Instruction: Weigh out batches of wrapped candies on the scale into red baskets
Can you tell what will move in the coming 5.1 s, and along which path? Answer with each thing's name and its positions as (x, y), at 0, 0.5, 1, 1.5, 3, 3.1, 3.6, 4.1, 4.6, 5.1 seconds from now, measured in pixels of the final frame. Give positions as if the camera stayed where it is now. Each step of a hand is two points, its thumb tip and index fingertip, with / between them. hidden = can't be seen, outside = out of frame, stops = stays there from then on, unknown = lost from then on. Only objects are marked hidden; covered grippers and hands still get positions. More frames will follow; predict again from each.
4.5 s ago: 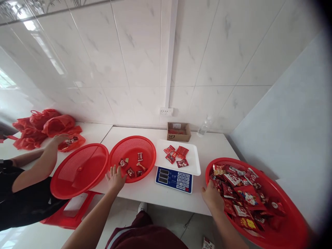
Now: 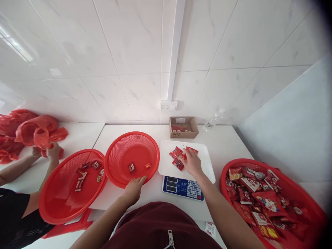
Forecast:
red plastic basket: (132, 160) (133, 158) (133, 159) (133, 159) (133, 159) (133, 159) (130, 150) (128, 144) stops
red candy packet: (192, 151) (189, 147) (136, 167) (136, 167) hidden hidden hidden hidden hidden hidden
red candy packet: (178, 164) (178, 164) (178, 160) (188, 158) hidden hidden hidden hidden hidden hidden
red candy packet: (175, 152) (175, 152) (175, 152) (175, 152) (170, 161) (169, 159) hidden hidden hidden hidden
left hand: (136, 188)/(146, 178) (136, 187)/(143, 179) (139, 188)/(144, 179) (139, 189)/(144, 179) (143, 189)/(145, 179) (142, 188)/(145, 179) (139, 172)/(142, 166) (143, 162)/(141, 151) (160, 173)/(157, 160) (166, 178)/(163, 163)
right hand: (181, 157)/(181, 149) (192, 149)/(188, 147) (174, 161)/(180, 151) (189, 155)/(186, 152) (170, 163)/(166, 160) (167, 160)/(165, 157) (187, 172)/(185, 168) (234, 197)/(238, 188) (235, 198)/(239, 183) (247, 194)/(242, 193)

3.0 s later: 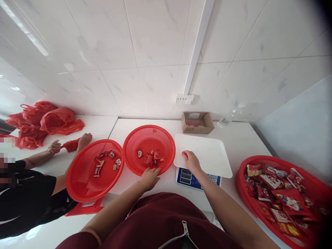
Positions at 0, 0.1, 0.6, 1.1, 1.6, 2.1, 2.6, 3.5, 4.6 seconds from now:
red plastic basket: (149, 150) (149, 150) (145, 141) (143, 136) stops
red and white candy packet: hidden hidden hidden hidden hidden hidden hidden (232, 163) (202, 148)
left hand: (159, 178)/(160, 170) (158, 178)/(160, 170) (154, 162)/(156, 157) (158, 153)/(156, 143) (176, 165)/(173, 152) (182, 169)/(178, 155) (180, 167)/(176, 153) (229, 181)/(212, 159) (202, 175)/(196, 167)
right hand: (185, 155)/(181, 153) (183, 153)/(179, 150) (205, 165)/(202, 161) (252, 192)/(256, 184) (252, 194)/(257, 180) (266, 190)/(261, 190) (258, 186)/(255, 183) (252, 175)/(251, 176) (199, 175)/(195, 171)

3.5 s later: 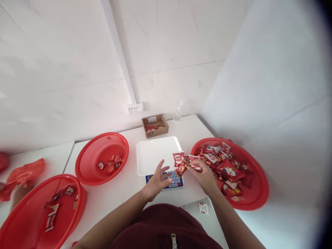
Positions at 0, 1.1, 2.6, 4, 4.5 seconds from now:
red and white candy packet: (178, 158) (159, 150) stops
red and white candy packet: hidden (155, 175) (157, 176) (139, 184) (130, 190)
orange-red wrapped candy: (181, 170) hidden (153, 190) (135, 199) (125, 207)
small red and gold candy: hidden hidden hidden (236, 171) (170, 163)
left hand: (172, 178)/(163, 160) (155, 180)/(154, 173) (157, 179)/(156, 176) (138, 188)/(138, 186) (130, 193)/(129, 190)
right hand: (187, 166)/(189, 166) (155, 181)/(154, 177) (208, 165)/(208, 160) (229, 170)/(230, 168) (171, 164)/(175, 163)

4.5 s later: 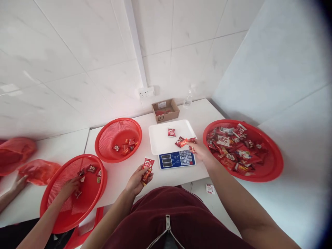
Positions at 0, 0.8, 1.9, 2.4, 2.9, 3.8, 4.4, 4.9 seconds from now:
red and white candy packet: (148, 165) (141, 170) (173, 142) stops
orange-red wrapped candy: (145, 178) (136, 185) (131, 193) (127, 193) (129, 190) (167, 175) hidden hidden
small red and gold candy: (184, 142) (163, 138) stops
small orange candy: (192, 140) (178, 139) hidden (181, 136) stops
left hand: (148, 166)/(147, 165) (137, 174)/(137, 173) (135, 189)/(136, 181) (129, 193)/(129, 181) (131, 190)/(133, 186) (144, 180)/(146, 173) (152, 164)/(149, 162) (137, 165)/(135, 162)
right hand: (186, 142)/(189, 142) (177, 138)/(177, 140) (173, 152)/(174, 151) unknown

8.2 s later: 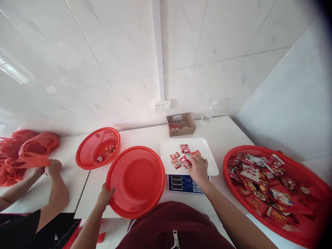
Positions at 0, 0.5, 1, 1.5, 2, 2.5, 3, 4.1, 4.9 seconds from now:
red plastic basket: hidden (135, 173) (135, 171) (136, 169) (136, 170) (136, 172) (136, 171) (136, 155) (136, 155)
red and white candy packet: (185, 149) (185, 149) (185, 149) (185, 147) (183, 148) (185, 147) (140, 151) stops
dark red candy packet: (199, 162) (199, 162) (199, 162) (199, 162) (193, 156) (186, 151) (142, 168) stops
red and white candy packet: (185, 161) (132, 164) stops
small red and gold candy: (175, 156) (173, 156) (175, 156) (135, 162) (135, 162) (135, 162) hidden hidden hidden
right hand: (186, 162)/(186, 162) (174, 164)/(170, 158) (174, 157)/(170, 157) (177, 152)/(180, 144) (181, 153)/(181, 146) (181, 146)/(181, 147) (150, 179)/(148, 170) (251, 189)/(251, 182) (255, 181)/(249, 175)

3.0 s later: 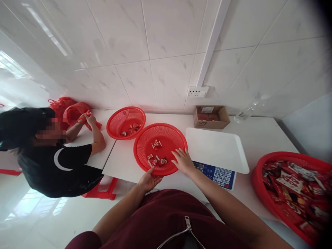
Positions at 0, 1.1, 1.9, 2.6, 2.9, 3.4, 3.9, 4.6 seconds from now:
red plastic basket: (160, 149) (162, 135) stops
right hand: (173, 159)/(172, 151) (291, 197)/(292, 191) (298, 191)/(292, 184) (281, 177)/(273, 171) (265, 174)/(267, 165) (261, 176)/(269, 166) (275, 180)/(270, 173) (258, 180)/(259, 164)

